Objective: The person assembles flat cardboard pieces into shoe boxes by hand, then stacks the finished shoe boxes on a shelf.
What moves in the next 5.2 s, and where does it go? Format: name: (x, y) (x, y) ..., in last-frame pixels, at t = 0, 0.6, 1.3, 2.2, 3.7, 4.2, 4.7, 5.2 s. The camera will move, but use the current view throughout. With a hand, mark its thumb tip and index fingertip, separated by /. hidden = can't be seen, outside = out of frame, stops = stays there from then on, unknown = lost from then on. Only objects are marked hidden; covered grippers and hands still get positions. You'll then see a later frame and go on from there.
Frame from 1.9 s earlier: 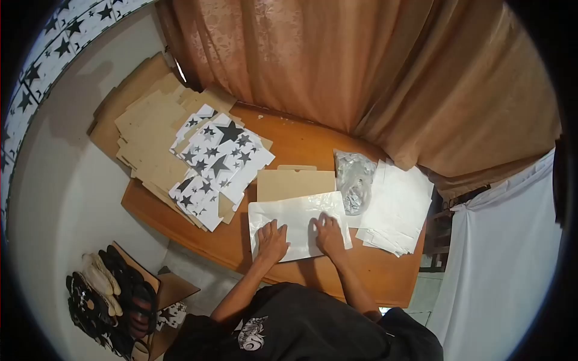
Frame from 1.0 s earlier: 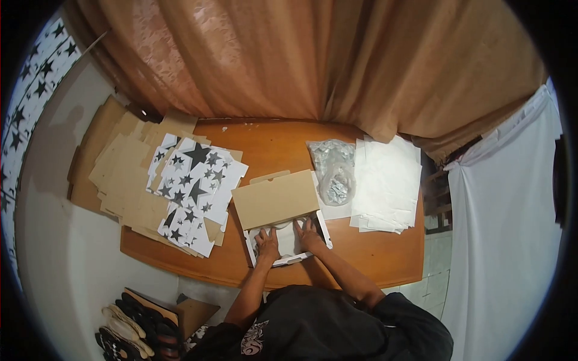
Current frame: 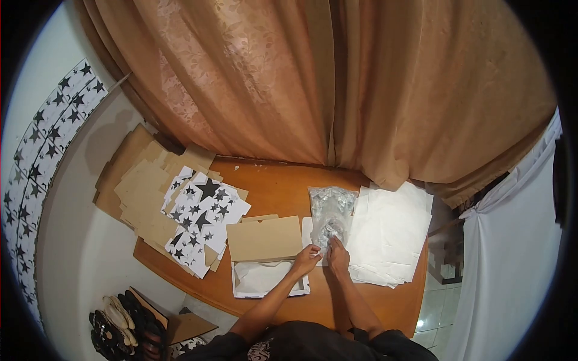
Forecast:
star-patterned shoe box: (267, 258) (267, 258) (267, 258) (267, 277) (264, 271) stops
small silica gel packet: hidden (336, 231) (284, 259) (266, 285) hidden hidden hidden hidden
left hand: (322, 255)/(318, 250) (318, 249)/(313, 241) (282, 264)/(281, 259) (213, 258)/(227, 253) (253, 292)/(256, 288) (257, 294)/(259, 288) (260, 293)/(260, 288) (262, 295)/(260, 288)
right hand: (330, 249)/(330, 240) (337, 234)/(337, 231) (286, 259)/(285, 257) (315, 243)/(304, 247) (286, 289)/(275, 278) (281, 294)/(276, 280) (275, 296)/(270, 285) (271, 297)/(265, 291)

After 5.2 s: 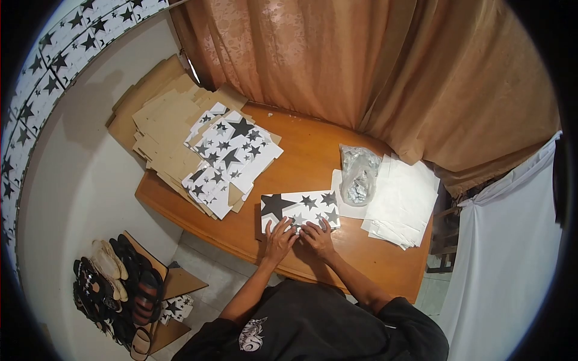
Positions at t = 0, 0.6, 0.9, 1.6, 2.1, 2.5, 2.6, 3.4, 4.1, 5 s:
star-patterned shoe box: (300, 213) (299, 211) (298, 213) (295, 238) (209, 322) hidden hidden hidden hidden hidden
left hand: (295, 237)/(294, 229) (296, 234)/(295, 229) (323, 251)/(315, 239) (316, 263)/(284, 259) (255, 337)/(224, 351) unknown
right hand: (305, 239)/(301, 231) (303, 231)/(303, 213) (317, 203)/(328, 176) (325, 249)/(317, 223) (264, 316)/(243, 294) unknown

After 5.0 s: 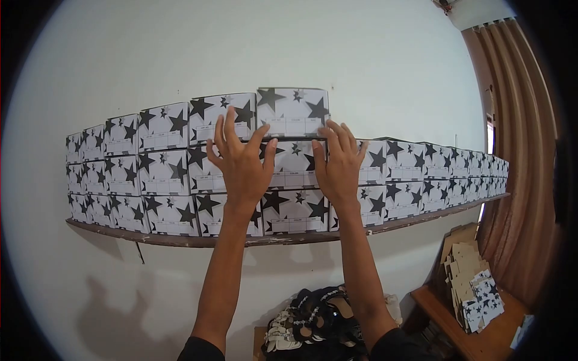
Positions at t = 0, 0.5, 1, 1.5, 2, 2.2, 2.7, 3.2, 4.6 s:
star-patterned shoe box: (483, 304) (483, 304) (483, 304) (483, 304) (483, 304) (483, 304) (483, 304) (483, 304) (498, 282)
left hand: (274, 142)/(265, 128) (291, 243)/(279, 221) (367, 344)/(366, 339) (458, 353)/(456, 349) (475, 341)/(473, 341) (476, 329)/(474, 330) (476, 316)/(473, 316) (475, 321)/(473, 319) (495, 288)/(493, 291)
right hand: (315, 145)/(322, 132) (328, 225)/(341, 195) (388, 344)/(396, 334) outside/(468, 357) (480, 351)/(484, 348) (484, 337)/(487, 335) (481, 322)/(483, 321) (480, 326)/(481, 328) (494, 298)/(501, 288)

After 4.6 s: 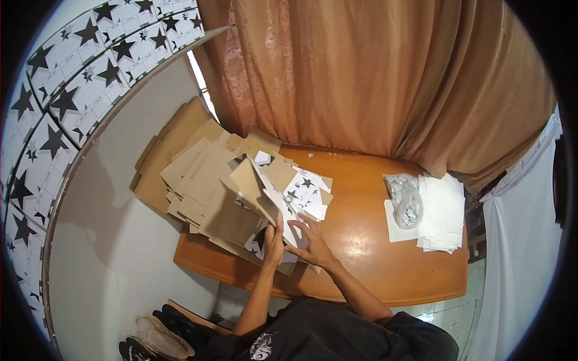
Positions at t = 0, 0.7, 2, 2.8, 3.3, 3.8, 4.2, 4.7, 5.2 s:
star-patterned shoe box: (275, 206) (388, 231) (389, 252) (388, 250) (390, 245) (378, 252) stops
left hand: (277, 222)/(282, 217) (369, 235)/(369, 233) (382, 259)/(375, 243) (392, 262)/(379, 245) (403, 258)/(387, 241) (380, 260)/(371, 246) (380, 257)/(371, 242) (386, 255)/(374, 241) (385, 256)/(372, 242)
right hand: (287, 252)/(292, 221) (422, 238)/(421, 219) (393, 240)/(403, 222) (391, 240)/(404, 214) (396, 229)/(407, 208) (387, 249)/(390, 231) (401, 271)/(396, 256) (396, 264)/(394, 263) (392, 263)/(391, 254)

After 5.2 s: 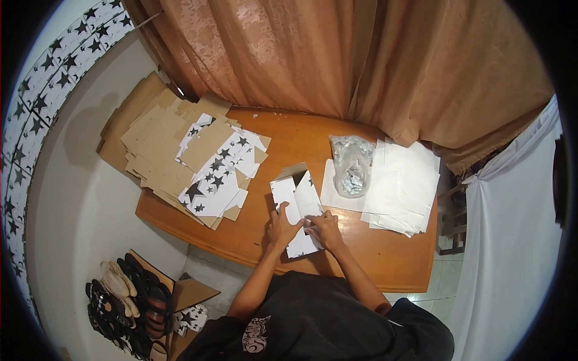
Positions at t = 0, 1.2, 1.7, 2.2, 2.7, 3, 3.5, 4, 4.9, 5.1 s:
star-patterned shoe box: (298, 215) (298, 217) (298, 216) (298, 215) (299, 215) (299, 216) (290, 202) (287, 180) (293, 205) (294, 206)
left hand: (302, 222)/(287, 204) (300, 221)/(282, 199) (298, 220)/(280, 199) (299, 219)/(280, 199) (298, 219)/(281, 200) (300, 219)/(282, 200) (285, 210)/(258, 194) (287, 206)/(246, 192) (273, 244)/(250, 225) (270, 245)/(256, 231)
right hand: (307, 232)/(306, 220) (304, 233)/(323, 210) (305, 225)/(324, 203) (296, 181)/(289, 168) (304, 194)/(300, 194) (302, 204)/(295, 190) (327, 213)/(331, 216) (308, 217)/(335, 190) (314, 248)/(328, 230) (317, 247)/(335, 226)

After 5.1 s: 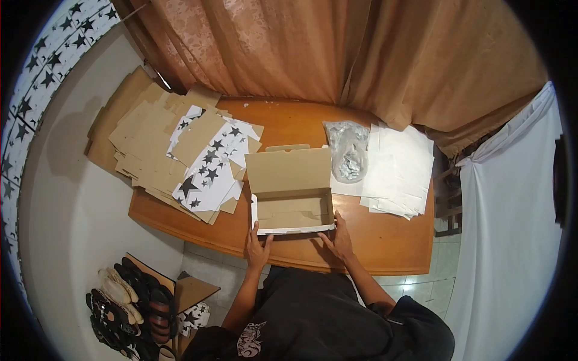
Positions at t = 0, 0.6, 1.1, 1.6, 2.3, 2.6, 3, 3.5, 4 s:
star-patterned shoe box: (291, 195) (295, 195) (300, 198) (296, 194) (267, 199) stops
white paper sheet: (352, 189) (352, 189) (352, 189) (352, 189) (352, 189) (355, 182) (359, 179) (341, 154) (288, 187)
left hand: (273, 236)/(257, 223) (267, 231)/(252, 215) (269, 231)/(252, 211) (271, 219)/(255, 200) (380, 205)/(371, 196) (385, 202)/(376, 193) (384, 199)/(382, 182) (354, 167)/(350, 163) (259, 205)/(255, 198)
right hand: (321, 234)/(337, 211) (316, 222)/(320, 207) (305, 226)/(308, 219) (318, 203)/(317, 191) (394, 208)/(392, 202) (395, 197)/(394, 190) (401, 189)/(398, 187) (390, 197)/(391, 193) (336, 201)/(337, 198)

